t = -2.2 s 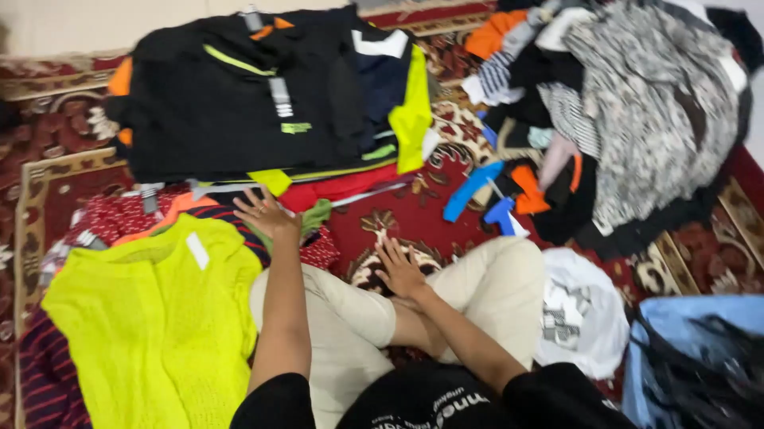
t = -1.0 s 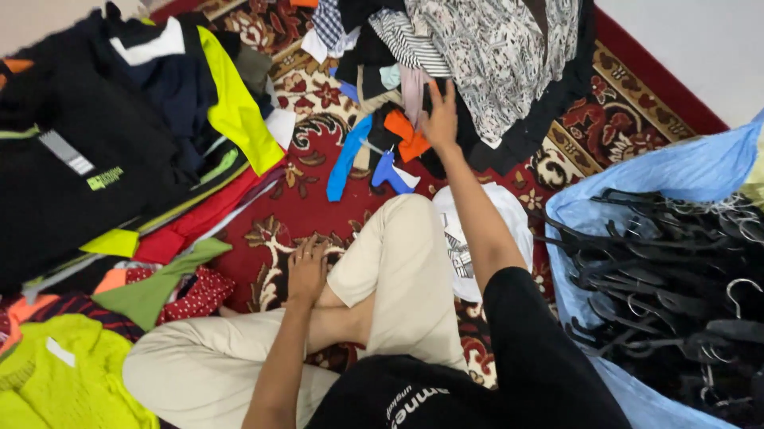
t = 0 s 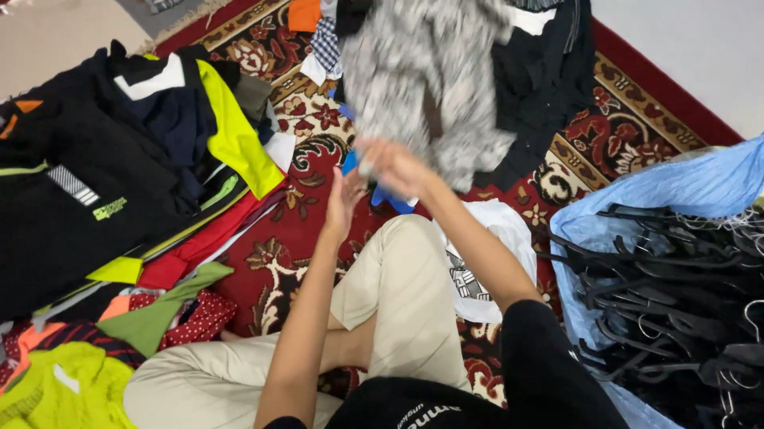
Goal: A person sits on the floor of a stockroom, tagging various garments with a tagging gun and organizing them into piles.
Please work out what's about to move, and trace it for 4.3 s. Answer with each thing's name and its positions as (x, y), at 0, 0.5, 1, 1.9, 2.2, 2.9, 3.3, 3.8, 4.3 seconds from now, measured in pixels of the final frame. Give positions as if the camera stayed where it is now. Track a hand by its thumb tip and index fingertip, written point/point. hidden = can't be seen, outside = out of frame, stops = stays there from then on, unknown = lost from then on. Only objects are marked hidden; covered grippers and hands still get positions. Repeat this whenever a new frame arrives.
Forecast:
gray and white patterned blouse: (426, 89) (303, 218) (161, 341) outside outside (243, 402) outside (265, 352) (249, 346)
left hand: (334, 166)/(361, 163) (292, 209)/(304, 201) (208, 258)/(233, 244) (148, 305)/(59, 314) (202, 319)/(199, 298) (211, 422)/(216, 422) (276, 287)/(277, 275) (274, 284)/(266, 279) (287, 281)/(284, 279)
right hand: (373, 171)/(363, 158) (387, 190)/(390, 175) (321, 229)/(313, 225) (343, 207)/(338, 196) (357, 246)/(347, 237) (394, 338)/(388, 327) (310, 277)/(301, 263) (319, 261)/(319, 256) (318, 252)/(301, 240)

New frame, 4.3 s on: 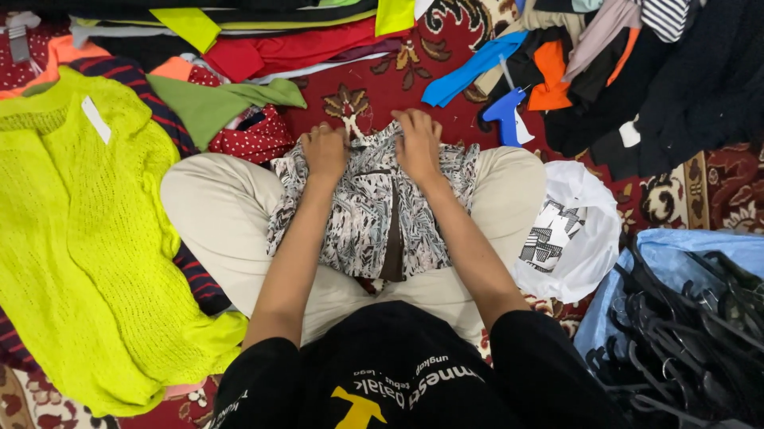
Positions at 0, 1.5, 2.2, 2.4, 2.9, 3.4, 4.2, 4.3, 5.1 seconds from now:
left hand: (344, 150)/(343, 145) (354, 146)/(372, 115) (365, 141)/(366, 144) (371, 146)/(368, 146) (370, 150)/(373, 137) (368, 145)/(371, 131) (375, 152)/(375, 129) (370, 149)/(373, 128) (366, 136)/(373, 131)
right hand: (399, 138)/(392, 115) (402, 141)/(397, 129) (405, 144)/(397, 119) (395, 149)/(381, 115) (376, 153)/(376, 136) (376, 147)/(378, 128) (380, 146)/(382, 123) (382, 143)/(384, 122) (388, 131)/(389, 123)

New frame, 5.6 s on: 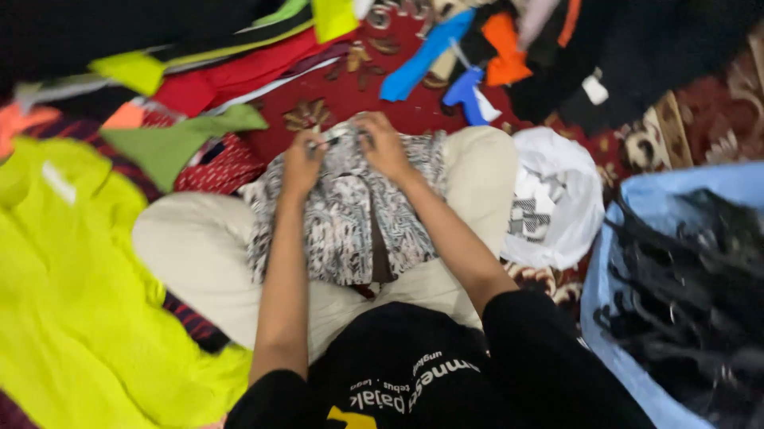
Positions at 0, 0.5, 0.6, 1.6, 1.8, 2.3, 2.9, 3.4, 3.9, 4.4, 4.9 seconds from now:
black and white striped tag: hidden hidden hidden hidden hidden hidden (405, 125) (343, 161) (342, 150) (350, 132) (352, 159)
right hand: (360, 137)/(353, 124) (491, 150)/(489, 138) (515, 160)/(514, 150) (527, 185)/(543, 183) (522, 184)/(537, 184) (540, 174)/(544, 179) (406, 136)/(401, 108) (341, 146)/(339, 144) (344, 126)/(344, 122) (357, 109)/(357, 104) (337, 138)/(339, 128)

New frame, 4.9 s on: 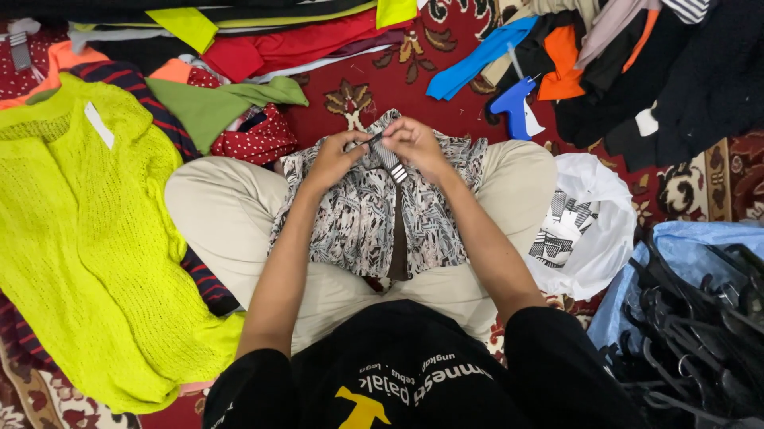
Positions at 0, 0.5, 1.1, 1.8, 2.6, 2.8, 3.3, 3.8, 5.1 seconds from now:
blue tagging gun: (516, 105) (516, 105) (516, 105) (516, 105) (517, 75) (451, 128) (411, 154) stops
black and white striped tag: (392, 163) (380, 161) (379, 164) (377, 159) (383, 149) (382, 149) stops
right hand: (381, 140)/(385, 129) (376, 148)/(380, 133) (377, 147)/(377, 131) (480, 110)/(488, 84) (494, 92)/(500, 77) (412, 120)/(433, 114) (390, 152)/(388, 154) (394, 151)/(390, 152) (400, 155)/(394, 156)

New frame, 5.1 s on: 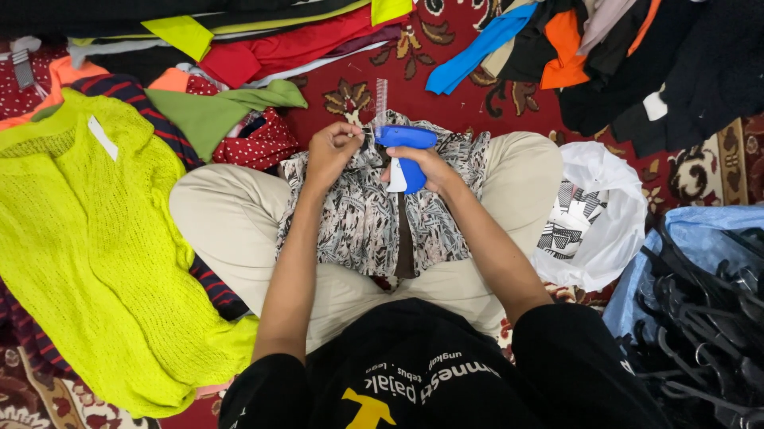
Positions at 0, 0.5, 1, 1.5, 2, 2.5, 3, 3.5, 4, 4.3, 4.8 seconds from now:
left hand: (362, 141)/(362, 134) (368, 148)/(366, 141) (367, 141)/(364, 128) (364, 141)/(364, 136) (368, 146)/(371, 140) (369, 143)/(371, 132) (368, 141)/(374, 127) (382, 150)/(379, 126) (387, 149)/(381, 125) (387, 154)/(383, 130) (387, 153)/(383, 130)
right hand: (391, 152)/(386, 152) (389, 157)/(385, 157) (384, 149)/(382, 145) (388, 152)/(388, 154) (391, 156)/(388, 155) (390, 151)/(389, 159) (390, 140)/(384, 158) (393, 141)/(387, 159) (396, 140)/(391, 162) (394, 143)/(399, 166) (391, 143)/(397, 165)

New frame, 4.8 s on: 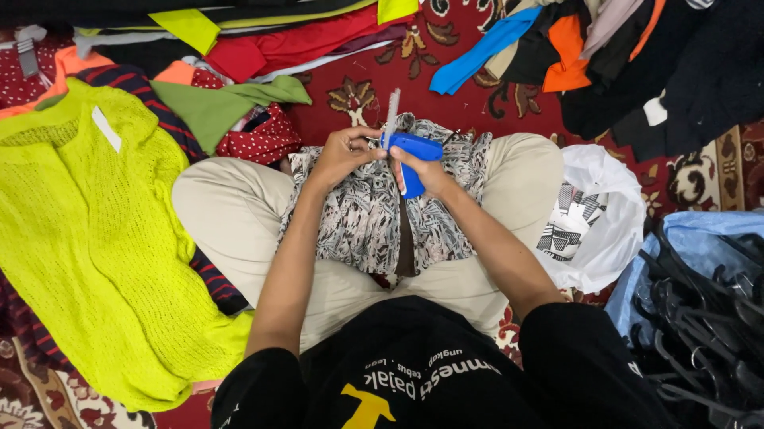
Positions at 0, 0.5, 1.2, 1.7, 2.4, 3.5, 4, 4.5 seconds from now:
blue tagging gun: (412, 155) (408, 150) (406, 150) (396, 147) (386, 153) (413, 138) (403, 147) (402, 145)
left hand: (386, 155)/(382, 132) (383, 142)/(378, 128) (360, 128)/(360, 125) (381, 142)/(362, 113) (374, 134)/(368, 128) (365, 137)/(351, 128) (361, 139)/(358, 113) (356, 136)/(355, 112)
right hand: (390, 145)/(396, 167) (390, 136)/(385, 153) (389, 137)/(385, 155) (379, 150)/(387, 139) (373, 151)/(388, 146) (392, 135)/(393, 144) (385, 152)/(380, 149) (385, 150)/(379, 145)

